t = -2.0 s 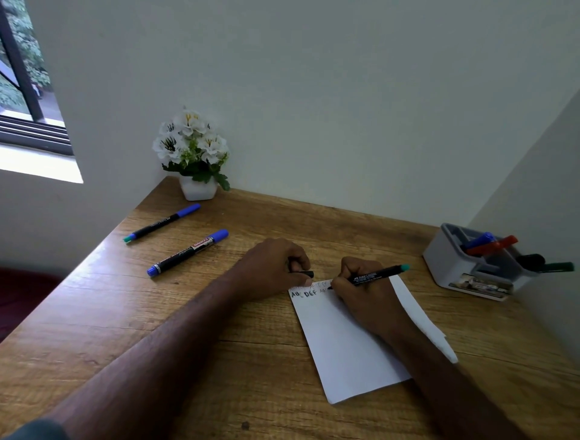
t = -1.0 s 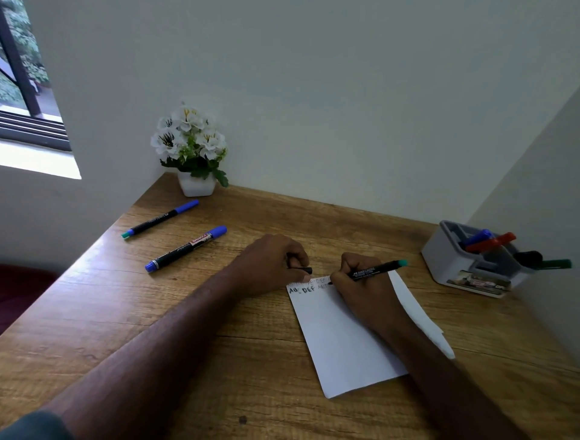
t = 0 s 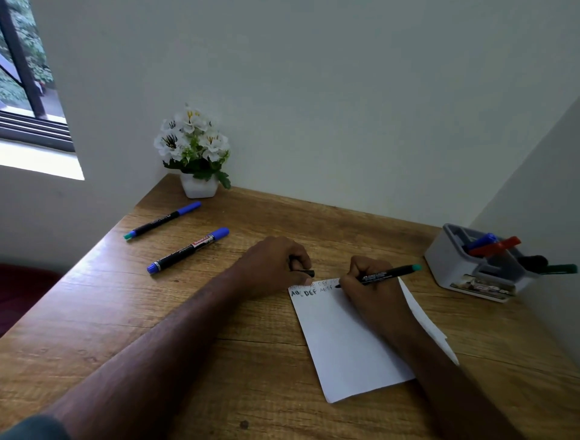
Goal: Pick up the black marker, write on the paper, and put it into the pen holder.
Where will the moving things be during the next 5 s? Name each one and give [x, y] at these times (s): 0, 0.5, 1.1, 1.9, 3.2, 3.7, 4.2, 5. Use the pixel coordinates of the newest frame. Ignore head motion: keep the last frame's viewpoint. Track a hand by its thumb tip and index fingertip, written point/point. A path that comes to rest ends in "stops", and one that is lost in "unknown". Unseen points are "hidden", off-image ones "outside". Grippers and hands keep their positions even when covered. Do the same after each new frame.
black marker with green end: [379, 277] [373, 277] [376, 276] [386, 276] [361, 271] [396, 236] [566, 213] hidden
black marker cap: [305, 272] [306, 272] [306, 272] [318, 251] hidden [369, 259] hidden hidden
left hand: [312, 279]/[312, 267] [312, 279]/[312, 267] [312, 279]/[311, 267] [314, 251]/[323, 247] [332, 268]/[332, 270] [351, 261]/[348, 255] [451, 246]/[447, 247] [442, 250]/[436, 250]
right hand: [344, 277]/[354, 288] [340, 279]/[353, 290] [341, 278]/[355, 288] [355, 269]/[349, 272] [330, 268]/[338, 275] [384, 248]/[374, 245] outside [542, 226]/[534, 226]

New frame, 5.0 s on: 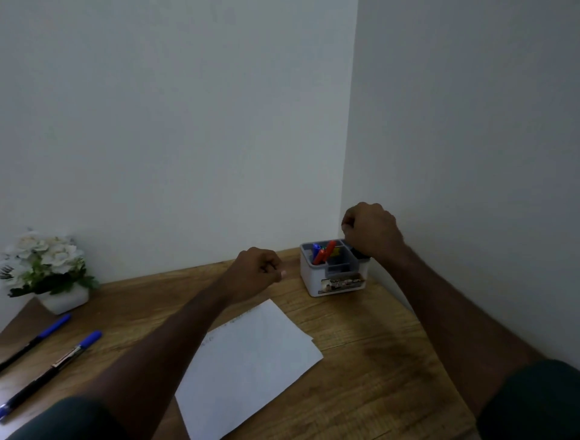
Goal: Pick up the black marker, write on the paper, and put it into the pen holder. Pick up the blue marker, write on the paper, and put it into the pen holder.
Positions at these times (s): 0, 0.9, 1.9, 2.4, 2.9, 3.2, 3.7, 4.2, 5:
thin blue marker with green end: [29, 347] [7, 360] outside [141, 407] [226, 294] [227, 290] [217, 299] [231, 283] [260, 304]
slim blue marker cap: [55, 327] [28, 338] outside [160, 433] hidden hidden hidden [171, 305] [186, 332]
left hand: [285, 272]/[283, 273] outside [76, 342]/[77, 338] [111, 323]/[100, 342] [200, 313]/[209, 313] [195, 304]/[207, 313] [188, 311]/[193, 326] [169, 307]/[186, 306] [196, 342]/[194, 330]
right hand: [347, 226]/[346, 227] [50, 339]/[6, 333] [70, 346]/[113, 343] [107, 391]/[132, 396] [200, 298]/[210, 304] [200, 286]/[210, 303] [198, 289]/[188, 307] [217, 275]/[192, 290] [233, 322]/[235, 330]

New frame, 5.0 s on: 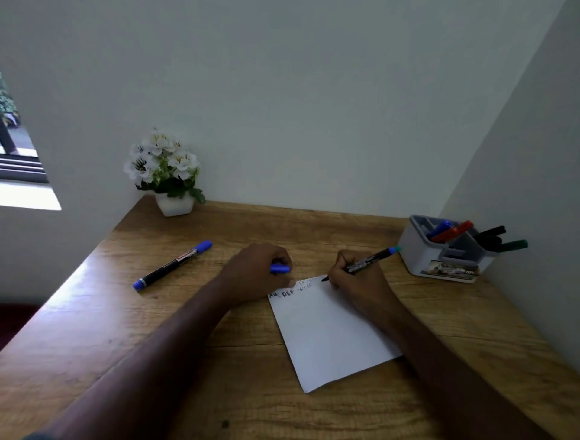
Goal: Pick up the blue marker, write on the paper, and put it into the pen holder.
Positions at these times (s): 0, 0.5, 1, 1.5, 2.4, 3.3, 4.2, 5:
right hand: [332, 274]/[338, 282] [327, 275]/[337, 283] [326, 275]/[335, 284] [329, 275]/[341, 281] [330, 275]/[344, 283] [334, 271]/[347, 280] [335, 271]/[348, 278] [336, 269]/[351, 277]

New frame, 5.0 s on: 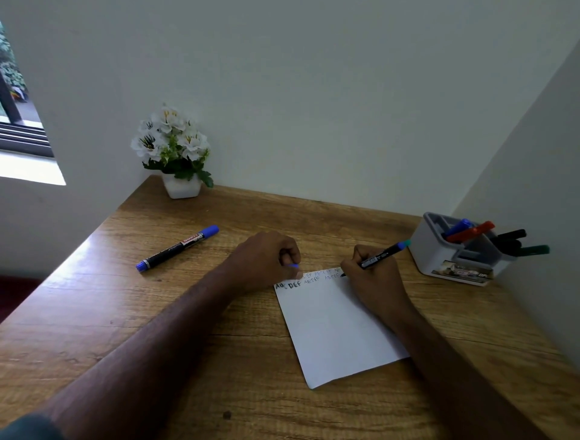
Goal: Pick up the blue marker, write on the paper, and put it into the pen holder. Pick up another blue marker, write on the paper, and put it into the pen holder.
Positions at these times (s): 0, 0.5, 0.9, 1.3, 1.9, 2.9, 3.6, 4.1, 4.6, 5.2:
thin blue marker with green end: [376, 258] [381, 256] [397, 257] [382, 259] [361, 261] [543, 194] hidden hidden [503, 230] [503, 230]
thick blue marker: [178, 249] [178, 249] [178, 249] [178, 249] [178, 249] [178, 249] [178, 249] [178, 249] [205, 227] [241, 198]
slim blue marker cap: [295, 267] [294, 266] [310, 241] [315, 248] [325, 258] [570, 195] hidden hidden [511, 227] [511, 227]
wide blue marker cap: [210, 231] [210, 231] [210, 231] [210, 231] [210, 231] [210, 231] [210, 231] [210, 231] [210, 231] [254, 227]
left hand: [301, 274]/[298, 264] [299, 274]/[295, 264] [310, 243]/[312, 243] [312, 252]/[320, 246] [326, 262]/[329, 259] [435, 237]/[426, 239] [435, 237]/[434, 239] [419, 224]/[410, 227] [202, 235]/[198, 243] [169, 205]/[183, 216]
right hand: [346, 264]/[361, 273] [350, 260]/[362, 270] [369, 250]/[364, 251] [354, 254]/[352, 258] [330, 260]/[340, 264] [550, 196]/[549, 192] [516, 222]/[520, 218] [481, 191]/[473, 188] [239, 244]/[220, 224] [233, 206]/[226, 203]

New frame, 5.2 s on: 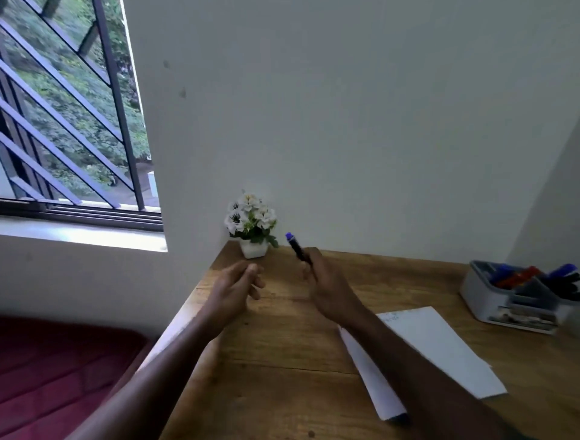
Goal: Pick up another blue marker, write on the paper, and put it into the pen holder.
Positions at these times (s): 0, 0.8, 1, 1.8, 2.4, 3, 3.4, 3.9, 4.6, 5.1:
thick blue marker: [304, 256] [388, 256] [419, 255] [439, 307] [436, 308] [435, 308] [437, 308] [441, 310] stops
wide blue marker cap: [314, 280] [361, 273] [359, 281] [374, 315] stops
left hand: [255, 264]/[263, 272] [379, 272]/[380, 272] [372, 280]/[372, 289] [389, 321]/[388, 309] stops
right hand: [301, 263]/[294, 260] [392, 246]/[382, 248] [410, 246]/[415, 254] [413, 311]/[423, 317] [413, 311]/[425, 317] [411, 310]/[424, 317] [412, 310]/[427, 317] [418, 312]/[431, 320] stops

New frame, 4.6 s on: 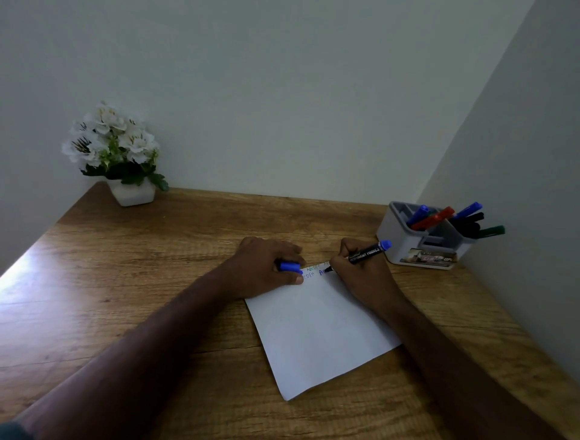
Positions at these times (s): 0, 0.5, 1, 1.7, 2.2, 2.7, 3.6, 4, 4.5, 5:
thick blue marker: [359, 256] [361, 255] [364, 255] [362, 254] [372, 253] [368, 255] [366, 254] [372, 253] [374, 256] [378, 255]
left hand: [302, 277]/[304, 261] [303, 277]/[304, 261] [302, 278]/[304, 262] [302, 277]/[304, 262] [302, 277]/[305, 262] [302, 278]/[305, 262] [303, 278]/[304, 260] [301, 276]/[305, 261] [302, 277]/[305, 260] [305, 277]/[312, 252]
right hand: [335, 259]/[348, 269] [336, 257]/[351, 268] [338, 256]/[352, 266] [337, 256]/[353, 264] [346, 256]/[358, 266] [342, 257]/[357, 266] [341, 256]/[356, 266] [345, 252]/[344, 256] [350, 257]/[359, 267] [352, 254]/[366, 265]

